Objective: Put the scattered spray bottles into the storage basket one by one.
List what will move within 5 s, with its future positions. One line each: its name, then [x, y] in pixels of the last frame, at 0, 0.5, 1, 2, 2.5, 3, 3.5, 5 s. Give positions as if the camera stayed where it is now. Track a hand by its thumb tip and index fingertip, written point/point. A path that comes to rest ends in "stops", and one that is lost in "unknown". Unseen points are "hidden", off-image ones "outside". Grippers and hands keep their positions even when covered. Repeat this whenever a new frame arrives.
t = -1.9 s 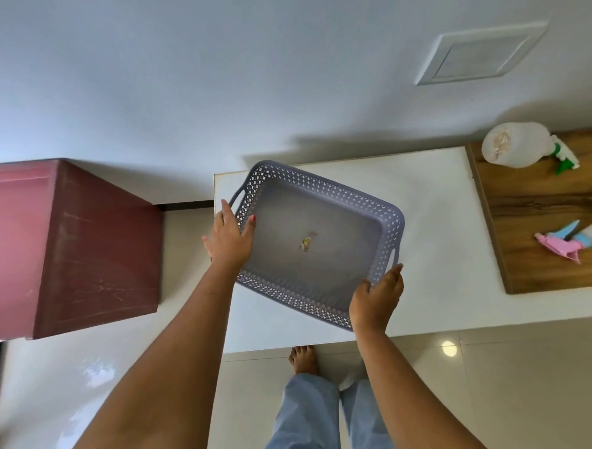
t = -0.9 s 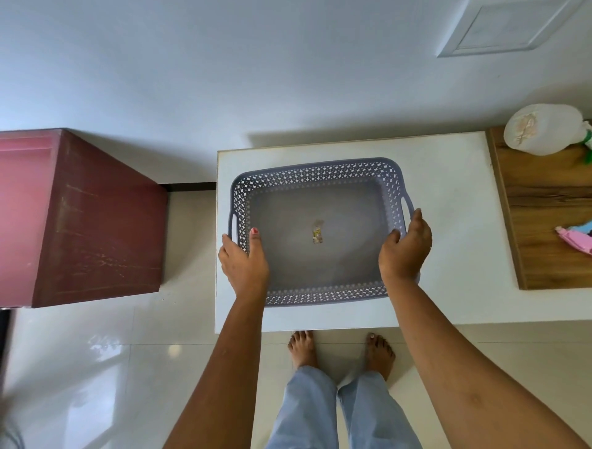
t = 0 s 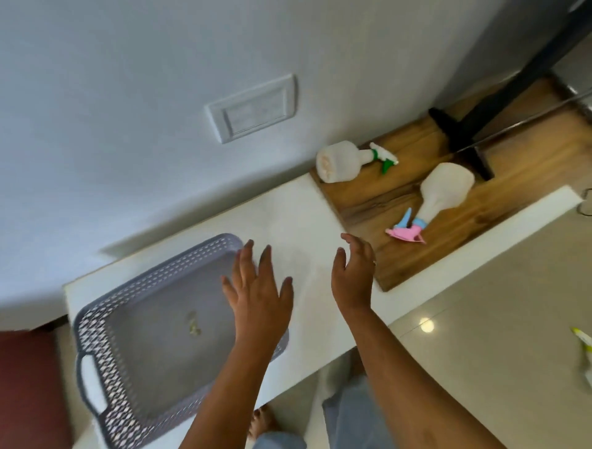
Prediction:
spray bottle with pink head and blue trigger: [437, 200] [437, 200] [420, 201] [100, 336] [103, 331] stops
spray bottle with green collar and trigger: [351, 160] [351, 160] [351, 160] [351, 160] [351, 160] [351, 160] [351, 160] [260, 243]
left hand: [290, 272]/[267, 243] [421, 228]/[398, 221] [394, 215]/[382, 208] [66, 397]/[61, 364] [87, 380]/[74, 346] [126, 362]/[102, 346] [283, 243]/[274, 226] [248, 279]/[230, 250]
right hand: [341, 248]/[342, 234] [431, 257]/[429, 225] [412, 230]/[415, 203] [67, 358]/[66, 342] [86, 346]/[86, 337] [115, 334]/[112, 298] [299, 198]/[299, 182] [238, 273]/[257, 225]

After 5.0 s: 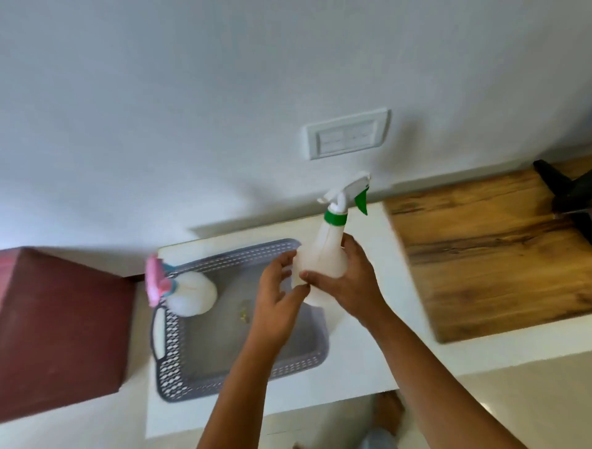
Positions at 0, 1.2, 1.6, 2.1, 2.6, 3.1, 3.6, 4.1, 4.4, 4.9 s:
spray bottle with green collar and trigger: [325, 255] [186, 369] [188, 363] stops
left hand: [309, 282]/[299, 253] [180, 377]/[166, 366] [185, 375]/[167, 362] [188, 378]/[165, 360] outside outside outside outside outside outside
right hand: [300, 275]/[326, 237] [191, 378]/[173, 361] [197, 371]/[178, 353] [197, 375]/[183, 341] [207, 400]/[204, 376] outside outside outside outside outside

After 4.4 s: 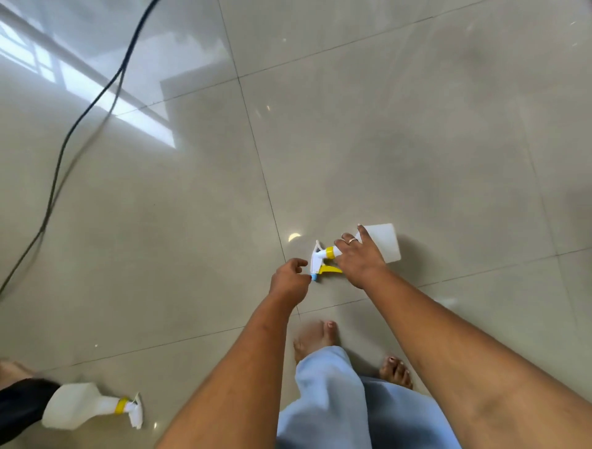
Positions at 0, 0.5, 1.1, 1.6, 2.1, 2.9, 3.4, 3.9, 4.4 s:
spray bottle with yellow trigger and blue nozzle: [363, 247] [353, 256] outside hidden hidden hidden hidden hidden hidden
left hand: [307, 276]/[305, 262] [310, 280]/[304, 266] outside unknown
right hand: [347, 265]/[335, 253] [350, 257]/[334, 250] outside unknown

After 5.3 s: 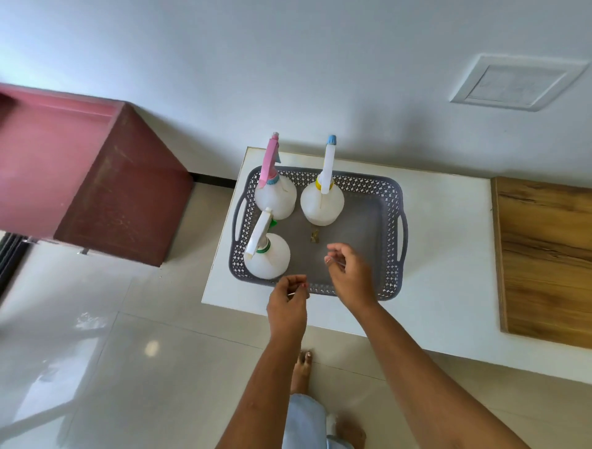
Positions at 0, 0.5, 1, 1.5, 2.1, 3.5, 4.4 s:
left hand: [303, 286]/[308, 278] [237, 429]/[239, 419] outside outside outside outside outside
right hand: [327, 257]/[327, 247] [263, 364]/[254, 361] outside outside outside unknown

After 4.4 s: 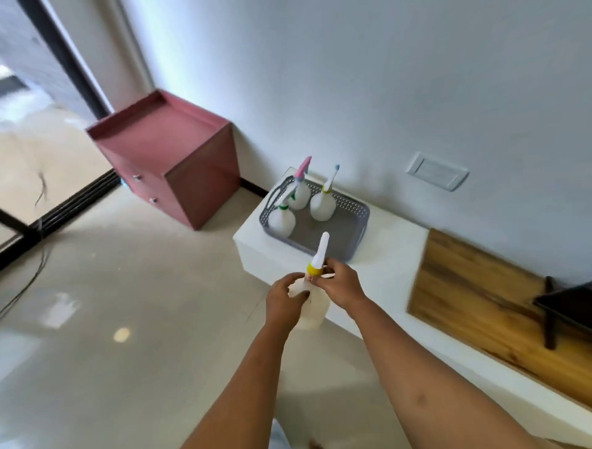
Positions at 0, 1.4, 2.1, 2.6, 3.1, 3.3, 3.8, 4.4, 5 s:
spray bottle with white head and yellow collar: [311, 293] [309, 223] [310, 227] stops
left hand: [307, 292]/[306, 275] [307, 227]/[312, 215] [304, 230]/[305, 215] [304, 241]/[304, 227] [340, 287]/[344, 272] [361, 333]/[369, 316] outside outside outside
right hand: [306, 278]/[312, 268] [307, 217]/[313, 216] [306, 227]/[317, 216] [321, 238]/[336, 221] [364, 282]/[379, 272] [389, 330]/[404, 320] outside outside outside

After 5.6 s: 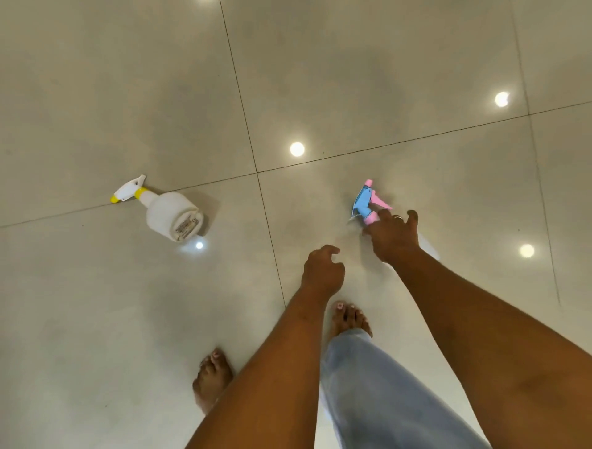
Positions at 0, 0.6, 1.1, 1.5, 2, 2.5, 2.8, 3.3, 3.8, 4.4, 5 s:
spray bottle with blue head and pink trigger: [398, 233] [79, 432] outside hidden hidden outside outside outside outside outside hidden
left hand: [337, 268]/[338, 252] outside/[91, 362] outside unknown
right hand: [376, 232]/[367, 223] [10, 404]/[7, 377] outside unknown

